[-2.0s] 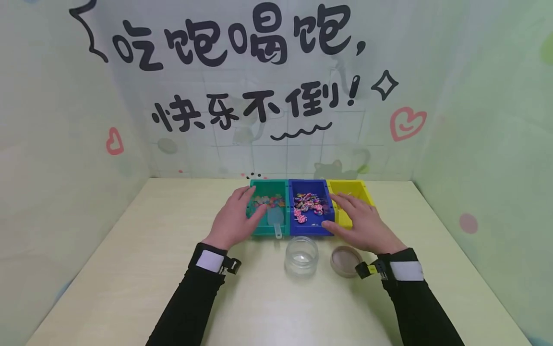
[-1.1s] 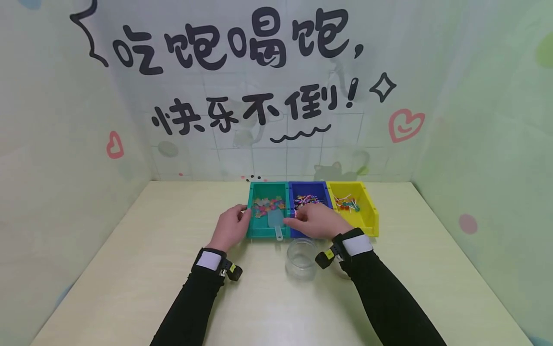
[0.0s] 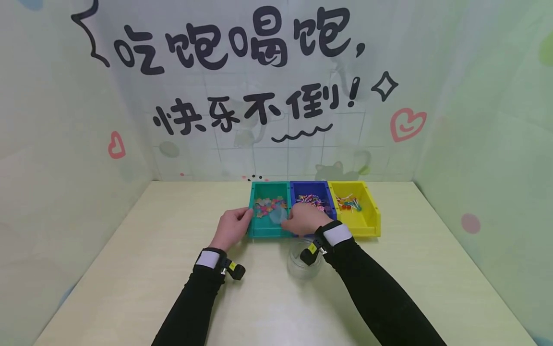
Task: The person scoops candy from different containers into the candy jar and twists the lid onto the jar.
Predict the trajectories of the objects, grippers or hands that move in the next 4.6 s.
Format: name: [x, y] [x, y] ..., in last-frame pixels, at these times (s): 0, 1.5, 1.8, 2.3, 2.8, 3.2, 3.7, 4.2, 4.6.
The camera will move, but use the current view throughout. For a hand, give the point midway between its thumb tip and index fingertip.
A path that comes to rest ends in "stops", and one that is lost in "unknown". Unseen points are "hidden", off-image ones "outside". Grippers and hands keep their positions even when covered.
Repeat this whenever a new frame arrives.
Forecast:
translucent plastic scoop: [279, 216] [269, 204] [269, 204] [266, 204] [268, 202] [274, 200] [281, 197] [285, 196] [294, 192]
right hand: [285, 225] [279, 211] [274, 211] [273, 211] [274, 209] [281, 207] [292, 205] [301, 203] [313, 198]

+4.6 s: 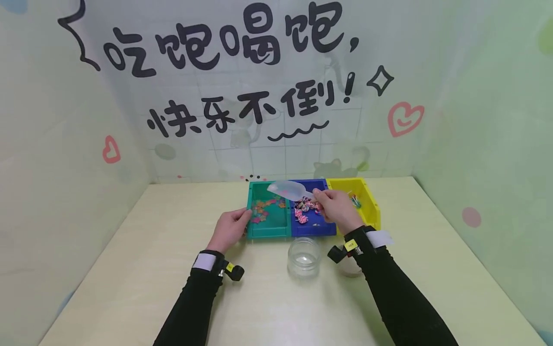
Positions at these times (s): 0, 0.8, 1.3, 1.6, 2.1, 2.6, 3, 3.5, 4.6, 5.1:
translucent plastic scoop: [290, 191] [310, 188] [329, 187] [334, 188] [341, 201] [337, 219] [333, 229] [330, 230] [331, 224] [336, 198]
left hand: [249, 209] [251, 203] [277, 219] [290, 235] [297, 250] [297, 250] [298, 251] [298, 250] [294, 238] [276, 215]
right hand: [310, 197] [332, 191] [352, 188] [358, 186] [361, 193] [354, 206] [347, 214] [346, 215] [350, 211] [357, 196]

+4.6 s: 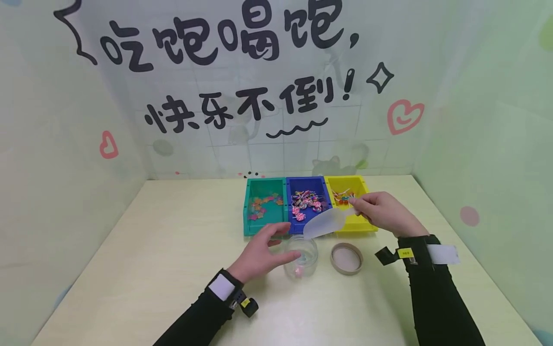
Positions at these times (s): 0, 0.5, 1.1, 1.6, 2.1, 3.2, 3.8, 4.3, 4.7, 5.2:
translucent plastic scoop: [328, 222] [334, 196] [341, 175] [333, 182] [318, 203] [311, 206] stops
left hand: [291, 236] [273, 213] [248, 200] [245, 204] stops
right hand: [347, 209] [355, 194] [356, 189] [345, 196] [328, 209] [315, 215] stops

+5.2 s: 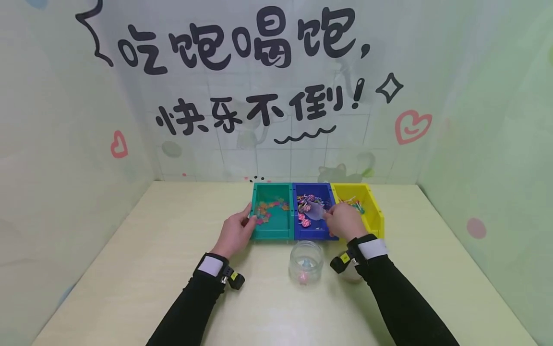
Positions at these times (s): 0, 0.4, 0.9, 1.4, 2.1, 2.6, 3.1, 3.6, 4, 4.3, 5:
translucent plastic scoop: [315, 211] [314, 209] [312, 210] [313, 211] [312, 211] [313, 210] [313, 209] [314, 206] [314, 206] [318, 202] [337, 193]
right hand: [319, 218] [316, 216] [313, 220] [314, 219] [316, 220] [316, 217] [317, 217] [321, 218] [322, 219] [329, 215] [349, 208]

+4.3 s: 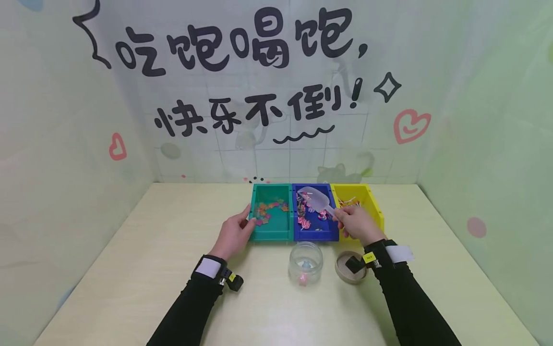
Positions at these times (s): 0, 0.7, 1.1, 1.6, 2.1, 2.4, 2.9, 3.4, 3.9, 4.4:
translucent plastic scoop: [317, 201] [336, 192] [341, 200] [346, 204] [347, 208] [346, 214] [337, 231] [334, 233] [331, 216] [339, 194]
left hand: [251, 209] [247, 205] [249, 203] [276, 215] [298, 240] [302, 252] [301, 255] [302, 255] [300, 250] [287, 225]
right hand: [329, 214] [348, 207] [357, 206] [365, 204] [369, 204] [367, 207] [352, 220] [348, 221] [350, 217] [356, 207]

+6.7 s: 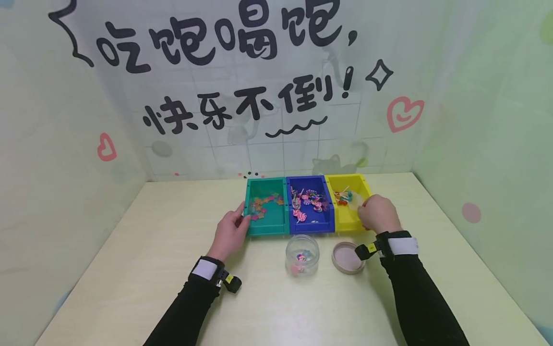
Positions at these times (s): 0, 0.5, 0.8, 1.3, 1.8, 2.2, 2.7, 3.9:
translucent plastic scoop: [355, 201] [345, 201] [346, 200] [349, 198] [353, 197] [358, 194] [365, 189] [358, 188]
left hand: [244, 208] [244, 207] [244, 208] [245, 208] [244, 208] [244, 208] [243, 202] [290, 232]
right hand: [354, 214] [346, 214] [348, 209] [355, 207] [363, 206] [371, 205] [378, 200] [380, 195]

